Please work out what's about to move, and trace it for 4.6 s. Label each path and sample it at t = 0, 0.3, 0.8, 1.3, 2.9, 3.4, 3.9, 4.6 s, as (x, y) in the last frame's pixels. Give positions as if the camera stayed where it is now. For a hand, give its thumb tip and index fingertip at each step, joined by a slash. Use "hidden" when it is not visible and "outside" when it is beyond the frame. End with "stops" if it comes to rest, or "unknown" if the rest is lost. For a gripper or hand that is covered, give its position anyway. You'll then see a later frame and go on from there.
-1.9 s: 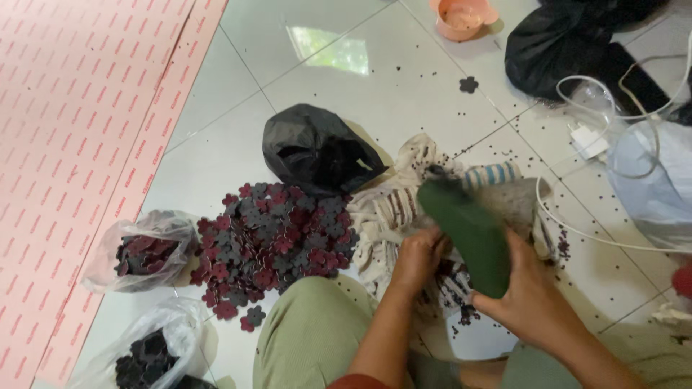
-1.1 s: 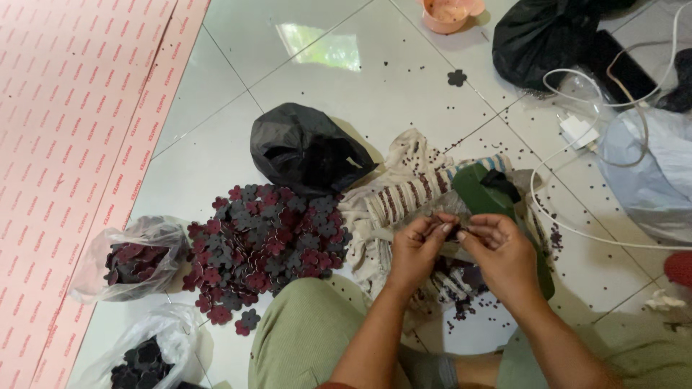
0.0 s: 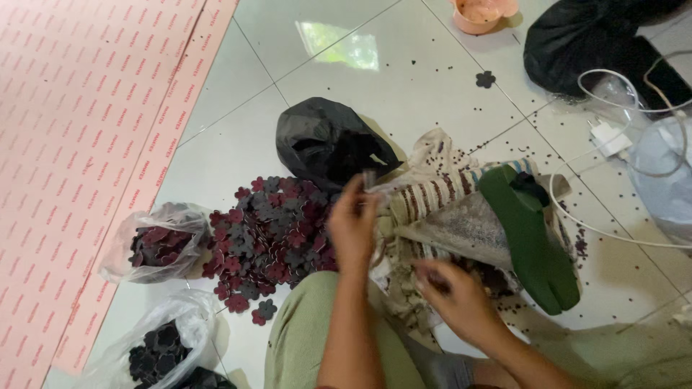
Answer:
thin metal hole punch: (369, 179) (461, 225) (460, 231) stops
left hand: (376, 197)/(364, 178) (452, 232)/(462, 217) (455, 236)/(458, 213) (473, 320)/(500, 310) (481, 203)/(494, 187) unknown
right hand: (421, 285)/(420, 264) (512, 343)/(510, 322) (554, 359)/(549, 345) (550, 320)/(547, 310) (551, 217)/(560, 204) unknown

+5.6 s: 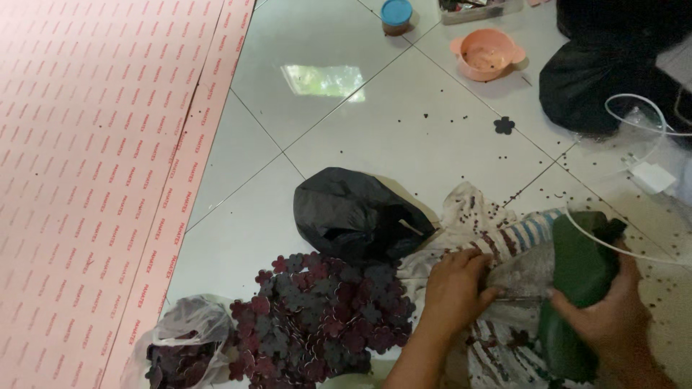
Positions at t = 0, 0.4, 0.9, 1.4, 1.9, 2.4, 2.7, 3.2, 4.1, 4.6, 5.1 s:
green shoe last: (578, 290) (601, 273) (596, 277) stops
black plastic bag: (358, 214) (354, 212) (343, 215) (411, 185) (446, 194) (432, 182) (449, 177) (455, 180) (474, 174) (446, 192) (427, 184)
left hand: (496, 294)/(487, 259) (396, 228)/(385, 213) (336, 250)/(337, 254) (383, 228)/(371, 221) (422, 240)/(408, 212) (403, 233)/(390, 201) (421, 231)/(419, 225) (363, 282)/(363, 277) (448, 260)/(442, 248) (473, 271)/(469, 274) (428, 224)/(429, 228)
right hand: (550, 296)/(622, 242) (557, 303)/(596, 256) (362, 223)/(364, 218) (415, 226)/(445, 219) (478, 228)/(477, 215) (427, 222)/(433, 204) (437, 208)/(450, 196) (442, 213)/(434, 184) (436, 192)/(476, 191) (430, 209)/(443, 204) (474, 238)/(464, 223)

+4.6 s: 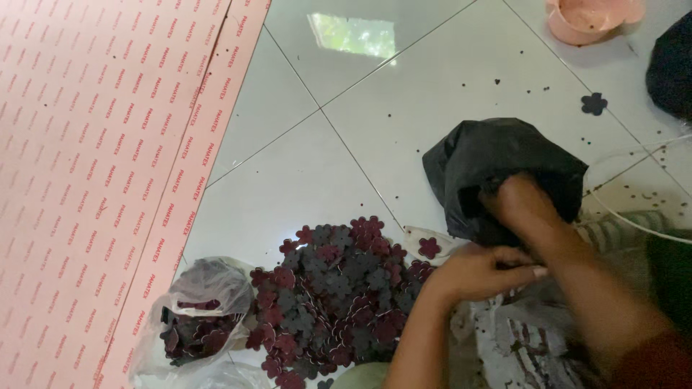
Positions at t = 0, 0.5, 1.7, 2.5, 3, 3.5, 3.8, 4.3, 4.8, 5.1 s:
green shoe last: (673, 276) (673, 276) (673, 276) (673, 276) (673, 276) outside outside outside outside outside
black plastic bag: (504, 175) (492, 164) (467, 157) stops
thin metal hole punch: (582, 310) (582, 310) (567, 317) (609, 319) (602, 375) (547, 287) (552, 292) (566, 297) (588, 312) (595, 309)
handful of maroon flower cutouts: hidden (555, 204) (560, 256) (544, 254) stops
left hand: (536, 272)/(522, 272) (483, 211)/(479, 214) (549, 280)/(546, 266) (570, 312)/(583, 298) (586, 366)/(596, 337) (538, 286)/(537, 278) (549, 293)/(547, 288) (555, 299)/(558, 296) (566, 312)/(572, 301) (573, 311)/(582, 302)
right hand: (480, 192)/(494, 188) (545, 235)/(538, 217) (582, 342)/(590, 329) (626, 353)/(596, 332) (613, 379)/(600, 358) (613, 355)/outside (608, 355)/outside (611, 358)/outside (632, 387)/outside outside

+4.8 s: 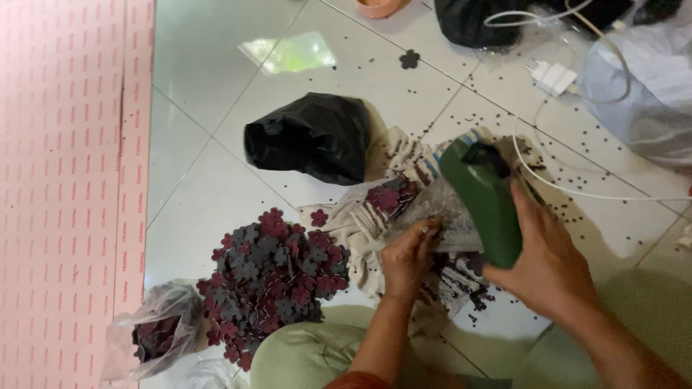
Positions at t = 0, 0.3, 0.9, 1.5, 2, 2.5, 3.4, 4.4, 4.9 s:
green shoe last: (487, 203) (564, 233) (485, 230) (498, 237) (482, 239) (489, 263) (500, 240) (497, 242) (495, 244)
thin metal hole punch: (432, 227) (436, 222) (436, 219) (440, 218) (434, 217) (397, 212) (383, 216) (405, 212) (406, 209)
left hand: (430, 233)/(429, 223) (434, 230)/(435, 221) (437, 231)/(435, 223) (441, 230)/(440, 216) (435, 229)/(432, 224) (401, 213)/(407, 208) (385, 216)/(378, 209) (412, 218)/(410, 206) (417, 211)/(419, 204)
right hand: (487, 275)/(524, 182) (490, 333)/(503, 272) (490, 312)/(530, 218) (507, 319)/(546, 232) (483, 307)/(528, 225) (498, 324)/(517, 238) (497, 300)/(538, 224) (497, 303)/(530, 224) (496, 305)/(528, 223)

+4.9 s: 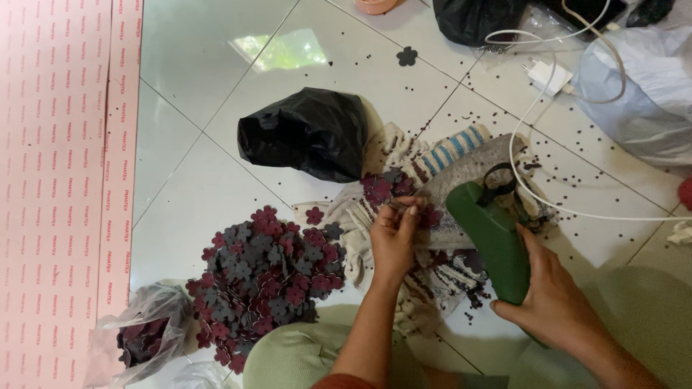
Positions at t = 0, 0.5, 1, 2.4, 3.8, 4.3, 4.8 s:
green shoe last: (492, 242) (492, 242) (599, 277) (464, 234) (496, 240) (494, 241) (490, 241)
thin metal hole punch: (402, 207) (422, 209) (436, 209) hidden (352, 206) (371, 215) (408, 215)
left hand: (414, 209)/(415, 202) (424, 217)/(426, 210) (433, 223)/(436, 207) (434, 226)/(433, 222) (367, 218)/(355, 203) (380, 218)/(370, 215) (416, 216)/(406, 213)
right hand: (492, 303)/(524, 222) (492, 304)/(524, 222) (481, 327)/(508, 254) (475, 304)/(505, 232) (503, 303)/(531, 224) (500, 304)/(529, 226) (497, 304)/(523, 224)

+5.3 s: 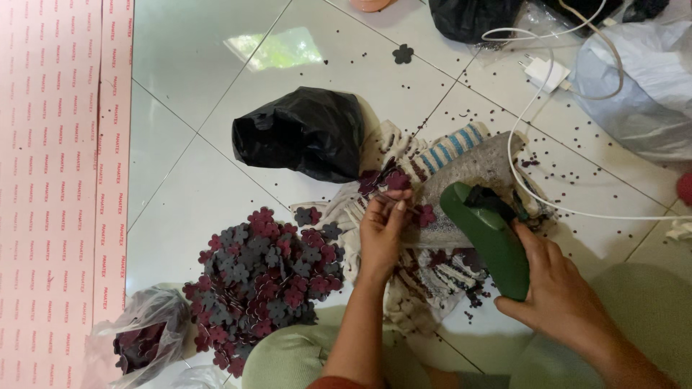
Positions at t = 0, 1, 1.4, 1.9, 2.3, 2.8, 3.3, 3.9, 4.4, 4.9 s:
green shoe last: (489, 239) (491, 236) (590, 274) (517, 230) (466, 239) (528, 247) (486, 249) (501, 226) stops
thin metal hole punch: (398, 202) (423, 207) (429, 207) (436, 205) (436, 204) (437, 203) (418, 201) (413, 210) (350, 211) (368, 204)
maroon and gray flower cutout: (425, 215) (425, 215) hidden hidden hidden hidden hidden (426, 216) (280, 206) (242, 164)
left hand: (400, 204)/(400, 197) (423, 216)/(421, 208) (427, 220)/(426, 208) (429, 219)/(430, 207) (425, 222)/(429, 212) (431, 215)/(430, 205) (421, 210)/(423, 200) (417, 215)/(410, 205) (366, 213)/(348, 203) (382, 202)/(378, 204)
right hand: (497, 303)/(522, 222) (500, 302)/(523, 219) (483, 315)/(501, 244) (495, 315)/(548, 225) (479, 302)/(502, 222) (471, 300)/(504, 220) (502, 314)/(518, 228) (502, 289)/(541, 212) (501, 288)/(530, 211) (499, 289)/(527, 211)

